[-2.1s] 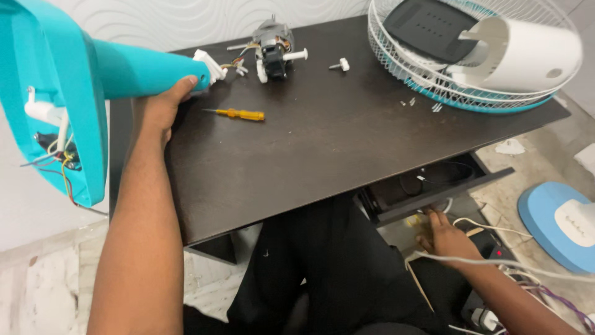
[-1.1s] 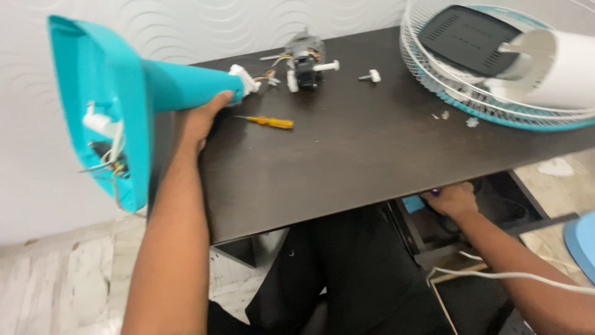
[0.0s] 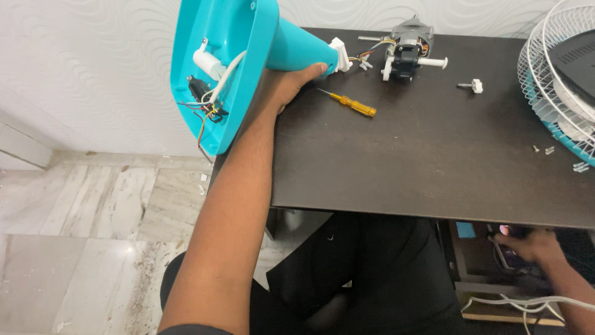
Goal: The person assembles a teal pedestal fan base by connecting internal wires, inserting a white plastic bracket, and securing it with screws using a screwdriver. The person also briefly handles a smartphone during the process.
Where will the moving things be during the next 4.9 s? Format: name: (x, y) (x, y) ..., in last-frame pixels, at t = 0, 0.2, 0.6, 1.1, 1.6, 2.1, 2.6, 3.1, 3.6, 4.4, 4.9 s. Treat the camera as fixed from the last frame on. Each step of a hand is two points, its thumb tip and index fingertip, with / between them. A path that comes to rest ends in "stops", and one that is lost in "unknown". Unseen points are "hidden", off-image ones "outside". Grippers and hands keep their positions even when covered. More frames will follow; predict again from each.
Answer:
teal fan base: (247, 58) (246, 54) (241, 53) (239, 57) (237, 59) (237, 56) (254, 59) (243, 54) (236, 56) (215, 47) (208, 17)
dark desk drawer: (521, 261) (521, 261) (523, 250) (531, 268) (531, 266) (531, 266) (531, 266) (531, 268) (518, 250) hidden hidden
left hand: (325, 66)/(304, 47) (321, 63)/(301, 46) (323, 65)/(307, 52) (321, 66)/(306, 53) (322, 67)/(304, 52) (322, 68)/(310, 56) (325, 71)/(302, 53) (325, 68)/(308, 56) (321, 69)/(309, 60) (309, 52)/(304, 46) (313, 37)/(301, 32)
right hand: (487, 233)/(531, 208) (516, 241)/(550, 242) (519, 247)/(558, 243) (510, 268)/(528, 273) (517, 273)/(532, 283) (501, 249)/(541, 266) (469, 222)/(499, 222) (550, 273)/(591, 281) (546, 260)/(550, 268) (336, 74)/(342, 8) (320, 83)/(338, 22)

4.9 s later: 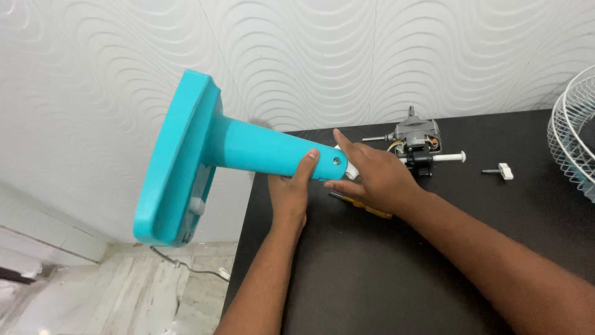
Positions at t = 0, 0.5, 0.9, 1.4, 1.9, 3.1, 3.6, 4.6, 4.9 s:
teal fan base: (214, 149) (230, 155) (240, 139) (223, 134) (229, 138) (223, 132) (238, 132) (224, 146) (224, 141)
yellow screwdriver: (366, 207) (366, 207) (366, 207) (366, 207) (366, 207) (366, 207) (366, 207) (343, 188) (355, 179)
white plastic bracket: (351, 167) (360, 171) (354, 174) (347, 170) (358, 173) (353, 175) (358, 179) (342, 161) (340, 159)
left hand: (314, 152)/(304, 143) (326, 170)/(309, 144) (322, 161)/(309, 158) (308, 155)/(300, 155) (312, 163)/(301, 155) (306, 164)/(295, 151) (313, 169)/(309, 151) (306, 168)/(297, 150) (306, 169)/(296, 151)
right hand: (327, 190)/(339, 130) (335, 185)/(337, 158) (333, 191)/(340, 163) (349, 160)/(350, 162) (363, 141)/(354, 163) (340, 198)/(334, 156) (347, 201)/(340, 159) (361, 201)/(362, 190) (351, 189)/(355, 177)

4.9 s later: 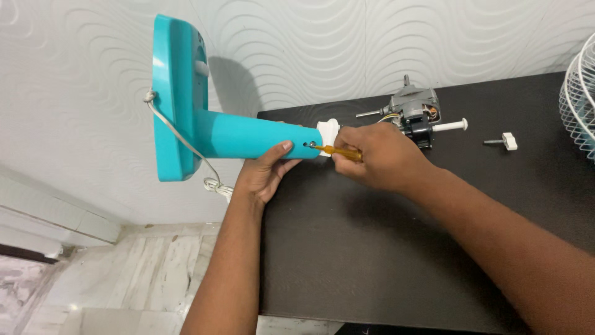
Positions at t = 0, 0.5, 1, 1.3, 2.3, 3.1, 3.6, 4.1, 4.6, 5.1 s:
teal fan base: (206, 121) (217, 119) (214, 112) (211, 105) (210, 121) (212, 117) (210, 115) (210, 115) (209, 114) (206, 117)
yellow screwdriver: (338, 152) (332, 156) hidden hidden (349, 151) (340, 149) (338, 153) (326, 165) (330, 140) (312, 164)
right hand: (337, 163)/(341, 151) (328, 165)/(326, 151) (307, 168)/(312, 156) (315, 165)/(321, 157) (349, 165)/(342, 153) (342, 160)/(332, 141) (339, 165)/(328, 146) (320, 173)/(314, 154) (324, 152)/(318, 139) (309, 175)/(306, 152)

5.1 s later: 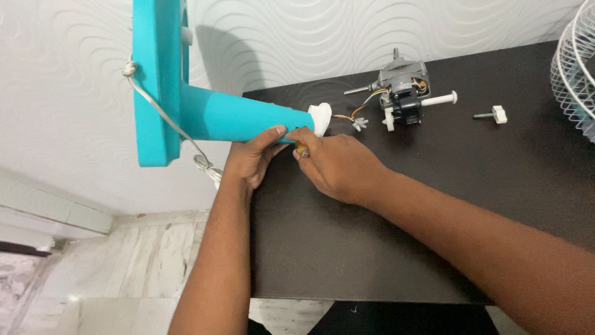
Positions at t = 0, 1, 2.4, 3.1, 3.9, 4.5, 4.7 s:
teal fan base: (188, 102) (186, 94) (190, 105) (184, 101) (202, 93) (208, 94) (208, 98)
yellow screwdriver: (301, 149) (286, 157) (326, 175) stops
white knob screw: (495, 114) (495, 114) (495, 114) (480, 107) (315, 129) (310, 138) (306, 137)
left hand: (281, 129)/(272, 111) (282, 125)/(275, 116) (277, 123)/(269, 112) (280, 122)/(267, 109) (285, 127)/(278, 116) (292, 130)/(282, 117) (291, 131)/(283, 119)
right hand: (298, 160)/(295, 136) (283, 191)/(287, 150) (354, 149)/(356, 148) (500, 107)/(505, 111) (315, 141)/(310, 115) (313, 145)/(302, 125) (316, 140)/(328, 142)

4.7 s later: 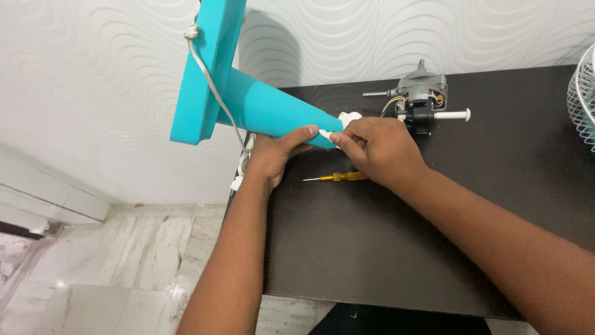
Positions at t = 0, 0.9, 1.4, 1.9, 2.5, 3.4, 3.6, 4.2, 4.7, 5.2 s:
teal fan base: (232, 88) (231, 86) (242, 95) (243, 117) (243, 92) (246, 86) (244, 87) (243, 81) (250, 82) (255, 87)
white knob screw: (326, 136) (330, 134) (338, 142) (340, 146) (334, 136) (335, 139) (338, 134) stops
white plastic bracket: (350, 119) (342, 142) (346, 127) (350, 112) (352, 117) (350, 120) (344, 118) (350, 133) (350, 113) (344, 111)
left hand: (312, 129)/(303, 116) (311, 126)/(301, 116) (322, 132)/(313, 122) (324, 137)/(313, 125) (321, 128)/(313, 123) (325, 129)/(312, 125) (323, 126)/(313, 125) (320, 123)/(309, 121) (330, 128)/(305, 118) (329, 129)/(308, 117)
right hand: (336, 141)/(347, 143) (332, 152)/(335, 128) (329, 150)/(338, 133) (337, 135)/(349, 132) (345, 122)/(340, 152) (340, 130)/(360, 152) (329, 147)/(350, 132) (339, 146)/(336, 120) (346, 121)/(347, 149) (342, 140)/(350, 127)

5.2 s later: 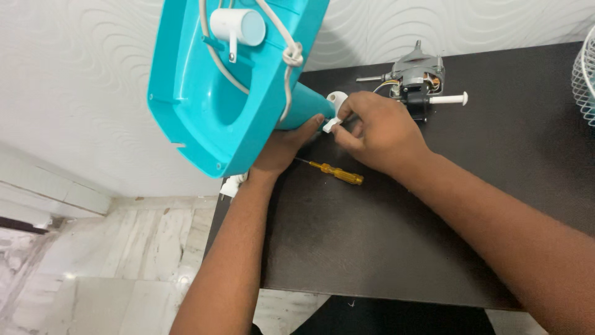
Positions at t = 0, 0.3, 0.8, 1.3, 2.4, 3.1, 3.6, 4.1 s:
teal fan base: (242, 79) (246, 77) (236, 79) (243, 84) (251, 76) (242, 80) (242, 75) (237, 65)
white plastic bracket: (337, 100) (337, 99) (337, 100) (342, 103) (340, 106) (339, 107) (343, 102) (331, 145)
right hand: (335, 132)/(344, 117) (335, 130)/(341, 114) (348, 125)/(346, 121) (342, 116)/(355, 126) (338, 122)/(338, 139) (322, 132)/(345, 136) (337, 113)/(340, 135) (321, 139)/(342, 125)

